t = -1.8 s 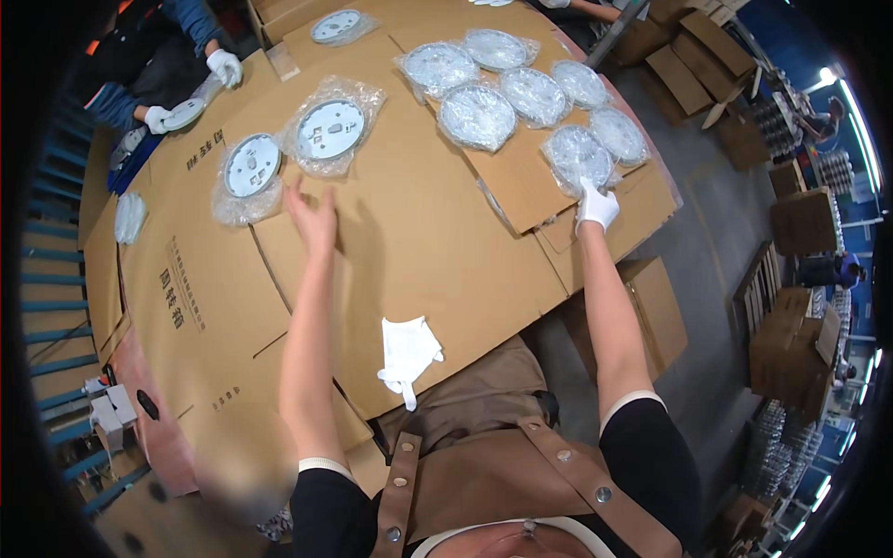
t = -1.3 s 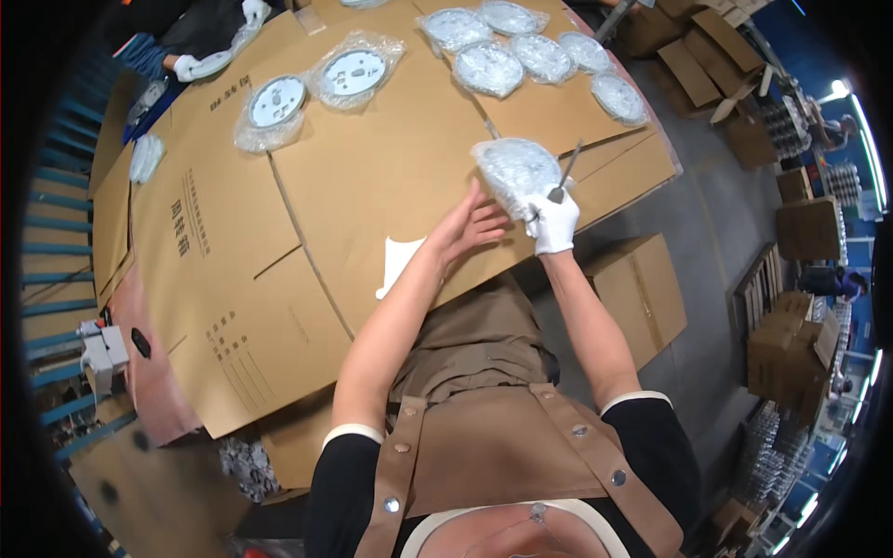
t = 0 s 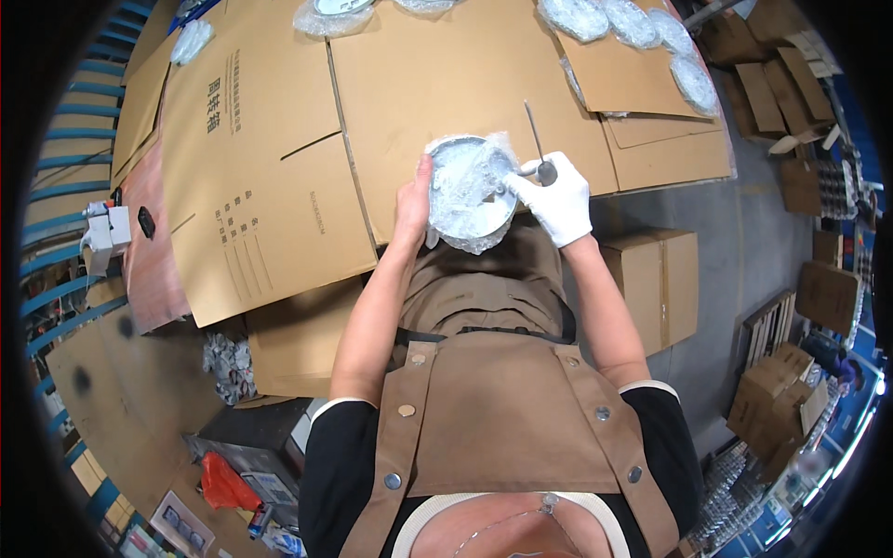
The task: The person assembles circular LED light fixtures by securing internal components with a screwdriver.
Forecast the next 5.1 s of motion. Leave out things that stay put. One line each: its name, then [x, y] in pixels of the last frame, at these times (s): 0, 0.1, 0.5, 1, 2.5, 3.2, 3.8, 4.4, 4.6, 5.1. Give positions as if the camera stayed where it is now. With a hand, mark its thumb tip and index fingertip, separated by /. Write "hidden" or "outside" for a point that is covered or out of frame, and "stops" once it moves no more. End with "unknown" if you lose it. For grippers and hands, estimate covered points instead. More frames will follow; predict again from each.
dark-handled metal hand tool: [539, 145] [529, 148] [619, 137] [515, 174] [477, 227] [475, 223] [495, 179] [483, 215] [481, 211] [481, 219]
round white light fixture: [470, 188] [472, 191] [530, 153] [443, 181] [437, 188] [431, 186] [428, 192] [438, 190] [445, 192] [435, 188]
clear bubble wrap bag: [470, 194] [472, 197] [381, 160] stops
left hand: [423, 157]/[443, 178] [429, 159]/[446, 177] [375, 157]/[390, 156] [427, 173]/[424, 171] [423, 188]/[421, 191] [419, 185]/[416, 189] [421, 192]/[416, 186] [426, 187]/[420, 190] [435, 191]/[426, 197] [424, 186]/[419, 187]
right hand: [514, 177]/[533, 175] [501, 193]/[519, 189] [569, 165]/[578, 167] [507, 199]/[526, 195] [497, 246]/[483, 227] [493, 247]/[491, 228] [467, 206]/[478, 207] [499, 226]/[497, 216] [495, 221]/[493, 215] [500, 234]/[494, 221]

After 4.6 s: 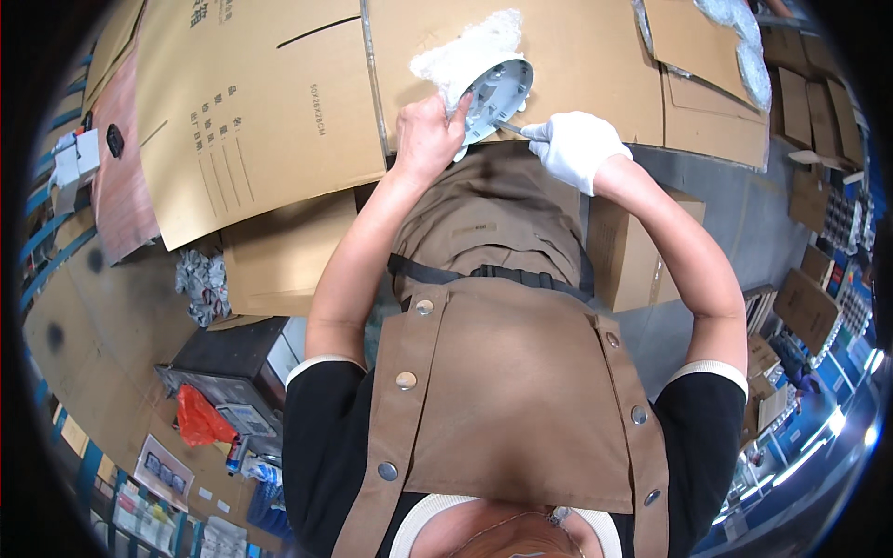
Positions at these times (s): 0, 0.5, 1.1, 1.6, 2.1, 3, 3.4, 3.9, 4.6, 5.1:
dark-handled metal hand tool: [519, 131] [517, 140] [515, 141] [541, 105] [545, 97] [519, 127] [519, 128] [513, 126] [536, 99] [523, 118]
round white light fixture: [493, 100] [477, 93] [477, 91] [460, 72] [470, 85] [477, 87] [482, 88] [471, 81] [467, 84] [483, 92]
left hand: [470, 98]/[455, 104] [456, 91]/[447, 91] [454, 88]/[446, 86] [437, 64]/[435, 64] [458, 92]/[449, 86] [454, 90]/[439, 95] [460, 90]/[441, 91] [448, 85]/[430, 91] [449, 88]/[442, 83] [461, 92]/[450, 88]
right hand: [536, 145]/[531, 137] [538, 161]/[530, 144] [534, 173]/[524, 147] [518, 130]/[541, 130] [506, 119]/[514, 122] [540, 151]/[529, 131] [541, 145]/[534, 133] [537, 158]/[535, 133] [518, 125]/[532, 114] [547, 136]/[541, 128]

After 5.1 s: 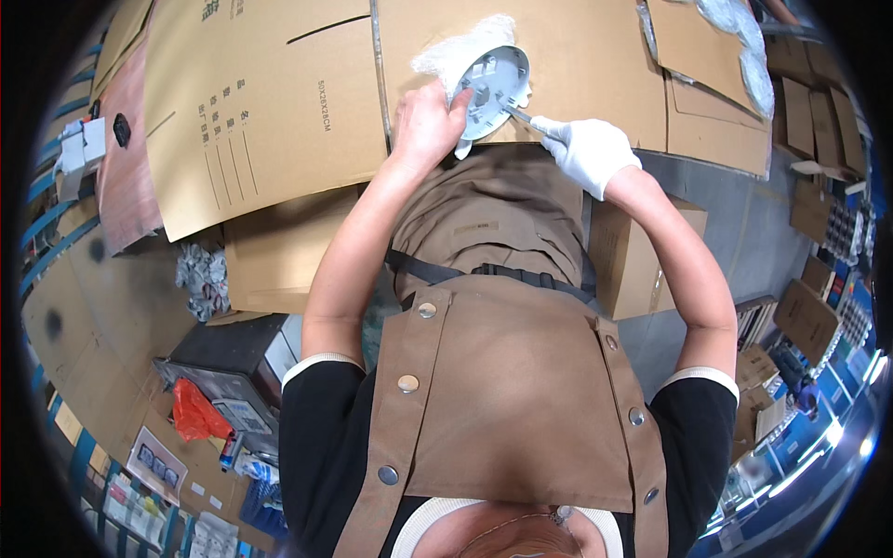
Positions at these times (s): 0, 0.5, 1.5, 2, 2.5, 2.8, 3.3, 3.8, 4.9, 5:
dark-handled metal hand tool: [527, 120] [531, 121] [524, 126] [524, 126] [556, 106] [566, 84] [549, 117] [532, 116] [693, 6] outside
round white light fixture: [488, 93] [501, 95] [479, 87] [499, 98] [477, 84] [486, 81] [475, 82] [468, 86] outside outside
left hand: [467, 93]/[456, 89] [475, 103]/[468, 91] [460, 87]/[446, 83] [477, 99]/[458, 102] [455, 86]/[446, 83] [476, 81]/[467, 77] [457, 95]/[443, 78] [453, 99]/[444, 88] outside outside
right hand: [550, 138]/[545, 131] [552, 132]/[544, 125] [554, 162]/[532, 128] [543, 139]/[548, 139] [546, 126]/[555, 117] [523, 104]/[534, 107] [561, 141]/[556, 121] [550, 133]/[542, 122] [668, 5]/[676, 22] outside/[678, 13]

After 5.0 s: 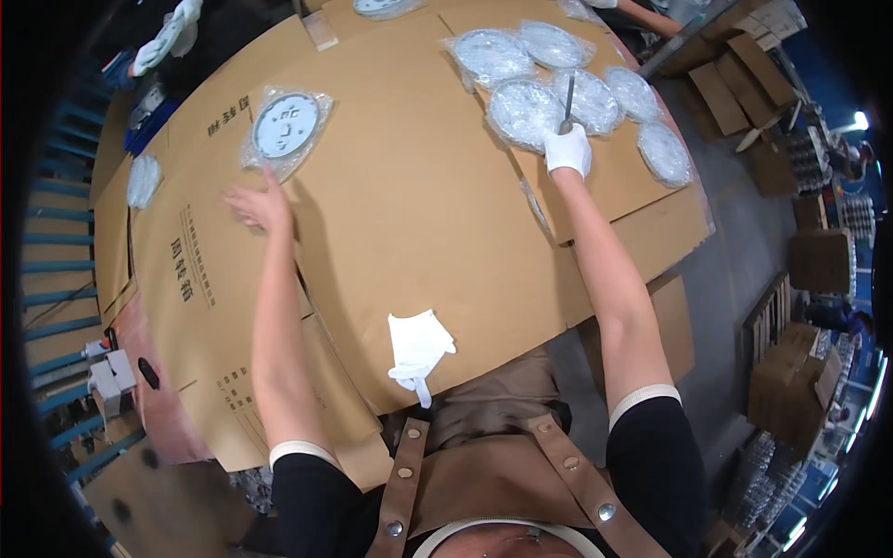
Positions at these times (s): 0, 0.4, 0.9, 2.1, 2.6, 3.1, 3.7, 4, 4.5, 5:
dark-handled metal hand tool: [568, 107] [547, 197] [534, 225] [571, 296] [481, 332] [462, 370] [454, 377] [452, 372] [451, 374] [466, 360]
round white light fixture: [526, 113] [489, 228] [482, 271] [508, 336] [418, 356] [410, 345] [421, 361] [404, 348] [426, 360] [407, 338]
clear bubble wrap bag: [526, 114] [488, 224] [480, 291] [428, 409] [352, 393] stops
left hand: [271, 168]/[234, 183] [462, 227]/[431, 196] [466, 263]/[453, 220] [415, 369]/[424, 361] [401, 358]/[395, 343] [390, 350]/[386, 348] [404, 365]/[396, 357] [387, 353]/[385, 351] [407, 366]/[400, 358] [386, 343]/[382, 341]
right hand: [545, 129]/[563, 137] [526, 225]/[541, 223] [499, 270]/[515, 266] [534, 310]/[549, 309] [458, 359]/[471, 358] [480, 382]/[473, 368] [466, 386]/[466, 374] [477, 392]/[466, 373] [463, 385]/[468, 376] [472, 376]/[470, 361]

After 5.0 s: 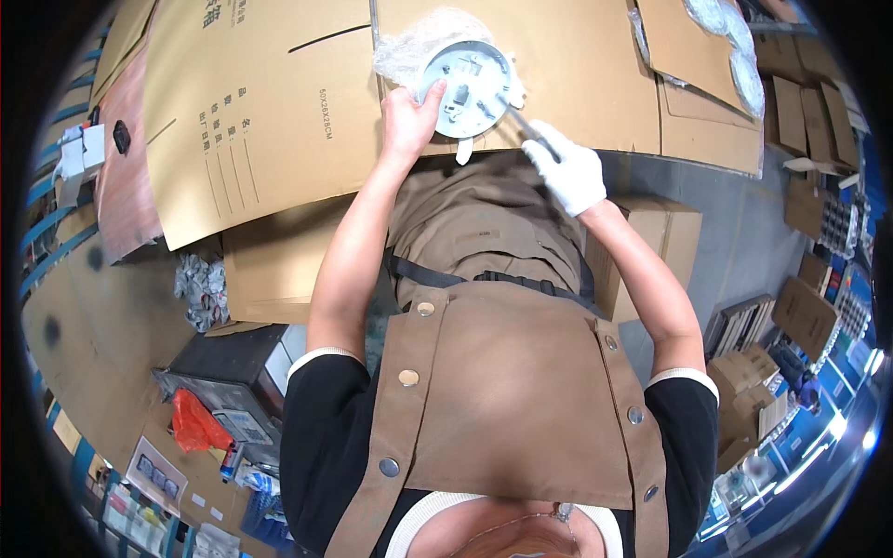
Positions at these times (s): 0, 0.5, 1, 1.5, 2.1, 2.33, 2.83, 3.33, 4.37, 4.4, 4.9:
dark-handled metal hand tool: [527, 128] [518, 140] [506, 135] [502, 144] [501, 145] [553, 120] [532, 107] [531, 138] [516, 131] [517, 134] [554, 86]
round white light fixture: [465, 89] [487, 98] [492, 105] [474, 95] [470, 96] [469, 91] [466, 89] [479, 100] stops
left hand: [441, 83]/[431, 87] [469, 94]/[450, 103] [471, 104]/[468, 91] [453, 89]/[439, 107] [449, 91]/[439, 103] [442, 84]/[437, 88] [443, 91]/[436, 93] [461, 98]/[444, 88] [467, 91]/[456, 86] [464, 92]/[454, 87] [462, 80]/[458, 79]
right hand: [529, 147]/[530, 134] [538, 165]/[530, 143] [528, 148]/[530, 151] [525, 176]/[512, 151] [527, 171]/[525, 158] [542, 133]/[553, 133] [510, 134]/[519, 135] [545, 153]/[542, 141] [539, 150]/[536, 144] [540, 154]/[529, 141] [515, 112]/[530, 117]

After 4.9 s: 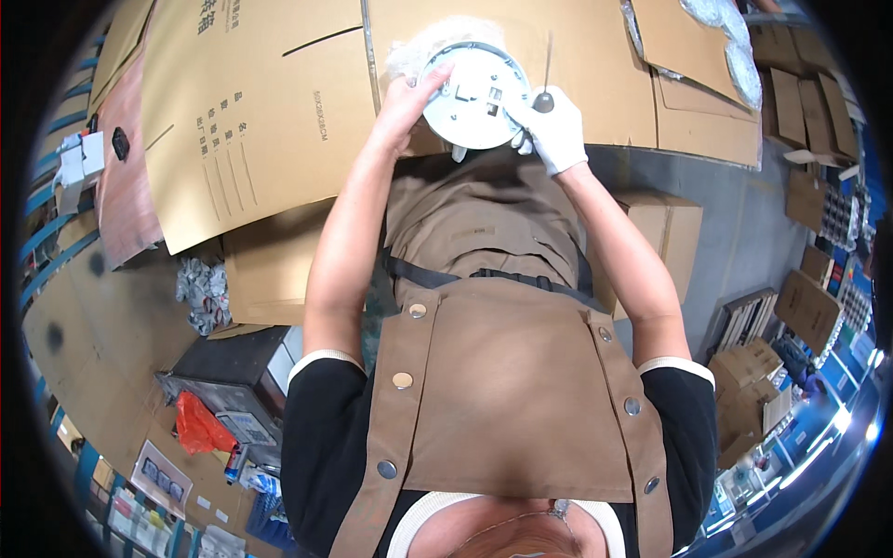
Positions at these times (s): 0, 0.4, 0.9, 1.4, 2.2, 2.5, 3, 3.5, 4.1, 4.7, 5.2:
dark-handled metal hand tool: [546, 80] [528, 110] [522, 107] [521, 107] [522, 110] [522, 119] [519, 112] [545, 104] [530, 113] stops
round white light fixture: [474, 96] [455, 84] [473, 90] [480, 91] [488, 92] [468, 89] [489, 93] [467, 81] [462, 92] [483, 94] [474, 86]
left hand: [452, 77]/[449, 77] [438, 92]/[432, 89] [452, 95]/[435, 100] [458, 98]/[444, 104] [462, 99]/[448, 108] [449, 95]/[431, 112] [465, 99]/[448, 106] [444, 84]/[439, 80] [443, 84]/[431, 83] [470, 83]/[445, 92] [454, 80]/[437, 82]
right hand: [506, 107]/[522, 112] [531, 127]/[536, 109] [545, 121]/[543, 119] [550, 116]/[551, 119] [543, 123]/[545, 120] [550, 153]/[537, 128] [544, 121]/[545, 123] [532, 119]/[544, 108] [537, 132]/[541, 112] [545, 114]/[549, 121] [551, 139]/[536, 117]

